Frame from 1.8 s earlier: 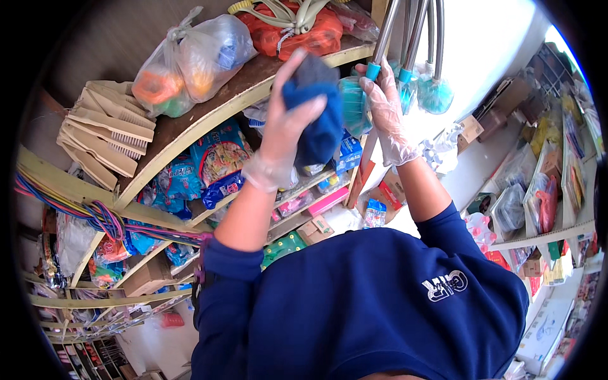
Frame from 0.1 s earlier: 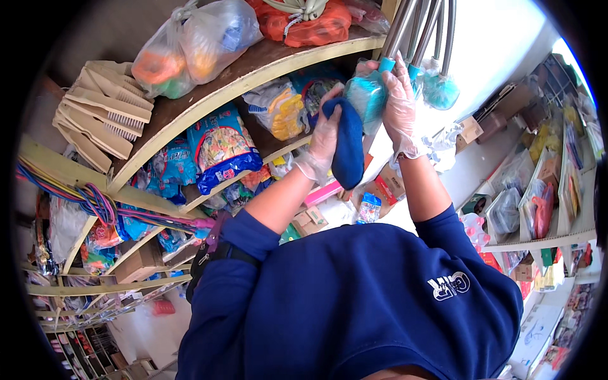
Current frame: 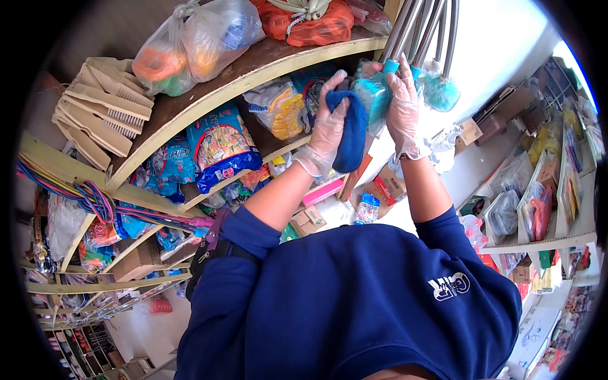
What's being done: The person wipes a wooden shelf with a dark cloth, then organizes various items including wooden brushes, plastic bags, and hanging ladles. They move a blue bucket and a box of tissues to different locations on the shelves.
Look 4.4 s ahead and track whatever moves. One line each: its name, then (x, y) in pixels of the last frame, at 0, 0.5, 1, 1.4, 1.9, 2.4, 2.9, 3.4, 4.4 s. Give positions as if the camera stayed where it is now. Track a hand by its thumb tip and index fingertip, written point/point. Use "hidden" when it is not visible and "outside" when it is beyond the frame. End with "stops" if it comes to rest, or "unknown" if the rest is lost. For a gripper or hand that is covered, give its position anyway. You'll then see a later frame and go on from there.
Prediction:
dark blue cloth: (351, 131) (354, 152) (339, 158) (372, 156) (447, 120) (438, 127) (409, 118) (388, 121) (382, 121)
teal toilet brush with steel handle: (372, 99) (374, 99) (358, 73) stops
teal toilet brush with steel handle: (413, 92) (413, 92) (413, 92) (413, 92) (413, 92) (411, 96) (401, 101) (398, 93) (387, 94)
left hand: (350, 97)/(343, 76) (361, 134)/(353, 106) (345, 148)/(341, 127) (377, 151)/(375, 119) (378, 123)/(366, 94) (419, 52)/(404, 31) (426, 55)/(418, 55) (422, 52)/(417, 55) (416, 51)/(407, 50)
right hand: (391, 73)/(396, 52) (394, 74)/(399, 54) (389, 83)/(396, 65) (369, 166)/(383, 138) (488, 121)/(470, 107) (461, 113)/(450, 103) (415, 98)/(413, 89) (386, 115)/(390, 97) (382, 119)/(383, 101)

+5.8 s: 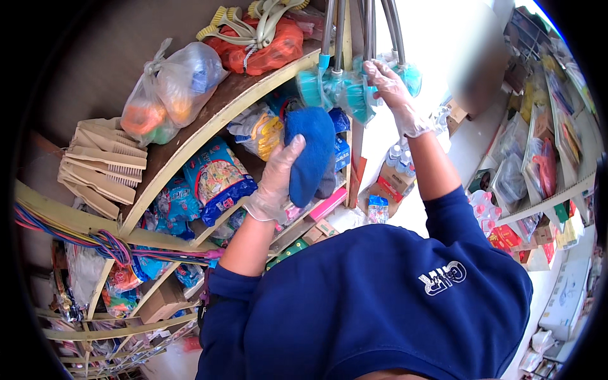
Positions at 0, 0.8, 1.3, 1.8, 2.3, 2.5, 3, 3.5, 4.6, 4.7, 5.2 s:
dark blue cloth: (311, 152) (362, 92) (333, 95) (338, 126) (330, 166) (330, 169) (341, 169) (373, 111) (393, 30) (392, 27) (389, 55)
teal toilet brush with steel handle: (357, 99) (363, 121) (360, 115) (357, 113) (336, 107) (345, 105) (345, 105) hidden (352, 109) (353, 108) (349, 112)
left hand: (300, 134)/(315, 130) (366, 102)/(359, 90) (335, 80)/(321, 79) (351, 146)/(324, 114) (326, 162)/(322, 151) (326, 166)/(321, 152) (338, 160)/(335, 148) (373, 87)/(375, 84) (384, 56)/(373, 47) (381, 59)/(372, 47) (376, 70)/(378, 57)
right hand: (366, 67)/(368, 67) (369, 79)/(360, 76) (369, 75)/(355, 75) (368, 74)/(354, 77) (353, 80)/(350, 74) (378, 58)/(378, 48) (373, 53)/(377, 48) (410, 61)/(398, 70) (391, 7)/outside (376, 2)/outside (386, 42)/(398, 32)

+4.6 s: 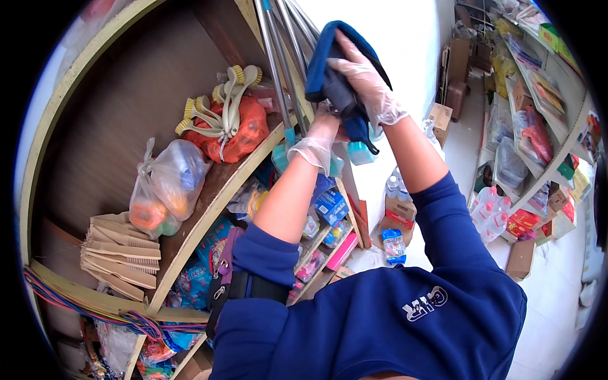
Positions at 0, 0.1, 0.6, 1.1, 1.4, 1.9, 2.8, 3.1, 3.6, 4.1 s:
dark blue cloth: (340, 81) (340, 77) (347, 105) (370, 139) (392, 157) (373, 175) (360, 189) (358, 195) (398, 180) (360, 139)
teal toilet brush with steel handle: (333, 163) (333, 163) (331, 167) (333, 169) (344, 166) (339, 176) (344, 177) (345, 178) (322, 194) (327, 187)
round teal toilet brush: hidden hidden hidden hidden hidden (346, 129) (351, 135) (349, 136) (340, 142) (340, 142)
left hand: (343, 107)/(333, 99) (341, 111)/(332, 100) (341, 123)/(340, 108) (354, 104)/(353, 104) (350, 108)/(345, 112) (341, 111)/(337, 108) (337, 112)/(343, 117) (337, 113)/(340, 118) (322, 130)/(306, 117) (326, 122)/(307, 109)
right hand: (330, 60)/(338, 32) (316, 58)/(330, 28) (340, 94)/(349, 77) (365, 132)/(375, 125) (403, 127)/(389, 131) (374, 160)/(364, 159) (349, 191)/(339, 178) (353, 197)/(345, 178) (395, 184)/(390, 165) (354, 133)/(352, 126)

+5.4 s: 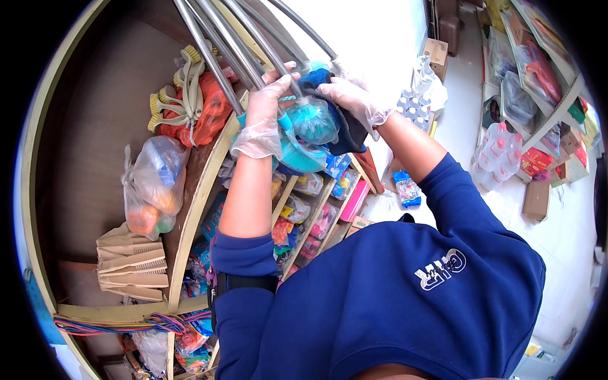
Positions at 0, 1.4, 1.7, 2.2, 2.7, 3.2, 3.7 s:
dark blue cloth: (340, 114) (328, 107) (340, 119) (385, 122) (390, 108) (396, 111) (391, 48)
teal toilet brush with steel handle: (302, 155) (303, 150) (300, 150) (291, 147) (281, 144) stops
round teal toilet brush: (313, 121) (296, 118) (299, 114) (314, 95) stops
left hand: (289, 76)/(292, 66) (292, 73)/(295, 67) (288, 76)/(290, 69) (286, 103)/(276, 85) (229, 153)/(231, 137) (256, 155)/(254, 139) (274, 123)/(275, 101)
right hand: (313, 88)/(313, 88) (319, 109)/(324, 91) (332, 112)/(332, 99) (391, 100)/(387, 98) (403, 77)/(395, 72) (421, 67)/(406, 62) (387, 18)/(382, 27)

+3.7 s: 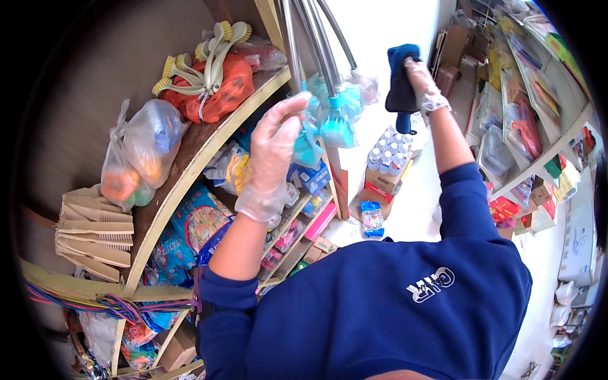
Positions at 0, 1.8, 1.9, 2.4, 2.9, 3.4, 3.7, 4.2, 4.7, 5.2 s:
dark blue cloth: (402, 84) (383, 139) (392, 143) (401, 141) (365, 175) (369, 186) (362, 190) (300, 201) (325, 183) (344, 178)
left hand: (297, 118)/(304, 98) (347, 66)/(338, 60) (348, 75)/(335, 60) (364, 136)/(366, 145) (351, 152)/(374, 157) (306, 211)/(310, 208) (270, 252)/(274, 251) (273, 281)/(274, 280) (273, 282)/(275, 281) (272, 266)/(274, 264)
right hand: (407, 57)/(399, 64) (374, 104)/(373, 109) (393, 113)/(388, 117) (422, 116)/(412, 113) (361, 163)/(359, 158) (368, 167)/(369, 165) (358, 178)/(363, 183) (293, 190)/(302, 190) (319, 167)/(318, 164) (342, 159)/(340, 157)

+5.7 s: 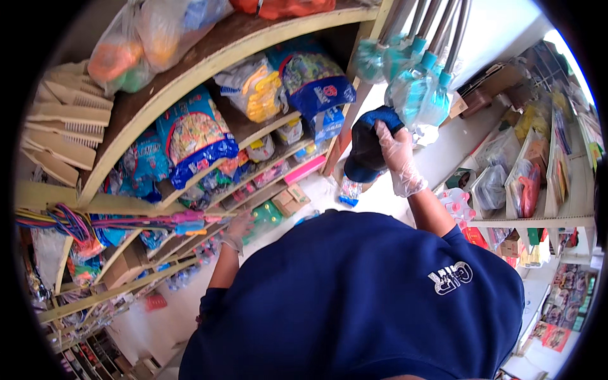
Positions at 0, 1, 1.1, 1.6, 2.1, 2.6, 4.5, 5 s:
dark blue cloth: (370, 144) (314, 173) (309, 175) (296, 188) (297, 192) (293, 201) (294, 180) (373, 190)
left hand: (247, 213)/(249, 211) (258, 272)/(257, 268) (258, 273)/(256, 269) (231, 258)/(227, 255) (213, 214)/(202, 211) (190, 204)/(176, 210) (219, 222)/(203, 216) (215, 275)/(210, 272)
right hand: (377, 121)/(372, 119) (313, 151)/(315, 154) (306, 154)/(309, 155) (289, 167)/(290, 167) (290, 177)/(293, 178) (287, 192)/(292, 192) (289, 173)/(291, 173) (373, 177)/(377, 170)

